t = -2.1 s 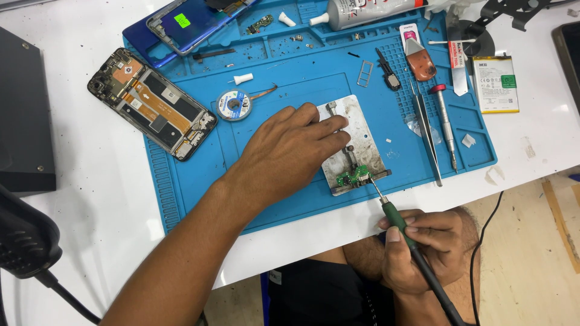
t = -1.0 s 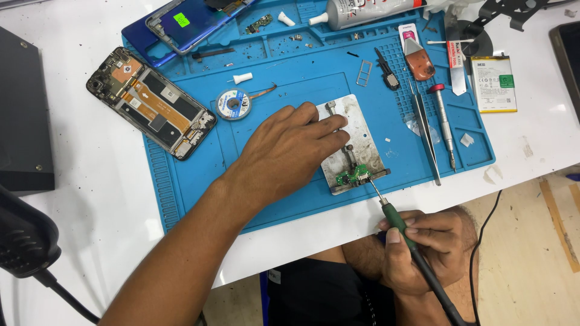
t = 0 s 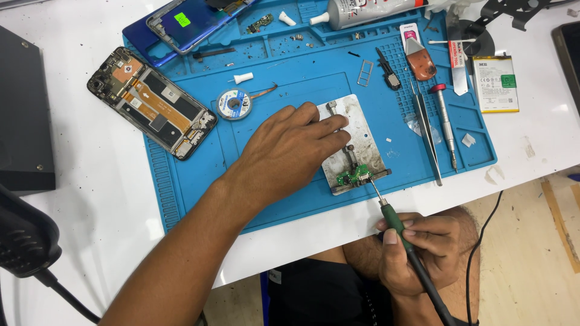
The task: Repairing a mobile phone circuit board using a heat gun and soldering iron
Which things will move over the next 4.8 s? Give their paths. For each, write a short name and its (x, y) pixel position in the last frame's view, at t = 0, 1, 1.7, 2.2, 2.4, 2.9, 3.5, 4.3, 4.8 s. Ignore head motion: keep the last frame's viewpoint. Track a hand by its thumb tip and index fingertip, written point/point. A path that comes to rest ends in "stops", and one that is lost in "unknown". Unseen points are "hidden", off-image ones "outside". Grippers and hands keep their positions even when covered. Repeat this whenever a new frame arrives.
soldering iron with green grip: (405, 242) (407, 242) (405, 240) (400, 245) (396, 245) (391, 246) stops
right hand: (392, 230)/(408, 238) (396, 231)/(410, 239) (392, 227)/(407, 236) (388, 235)/(402, 242) (383, 235)/(397, 242) (378, 235)/(393, 241) stops

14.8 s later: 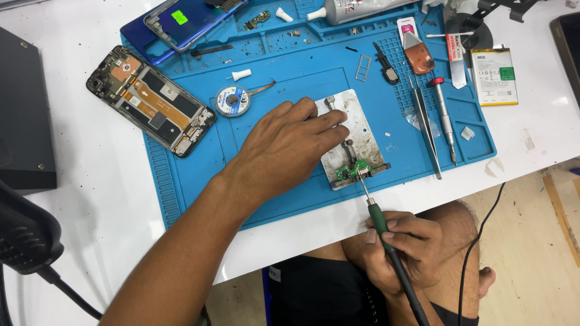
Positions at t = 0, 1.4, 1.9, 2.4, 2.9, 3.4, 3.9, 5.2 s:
soldering iron with green grip: (388, 243) (400, 241) (401, 238) (399, 239) (398, 239) (400, 239) (402, 235) (406, 237)
right hand: (372, 230)/(387, 236) (385, 228)/(402, 236) (388, 226)/(405, 231) (383, 225)/(399, 232) (382, 225)/(398, 232) (384, 224)/(399, 233) (387, 221)/(405, 229) (392, 224)/(406, 232)

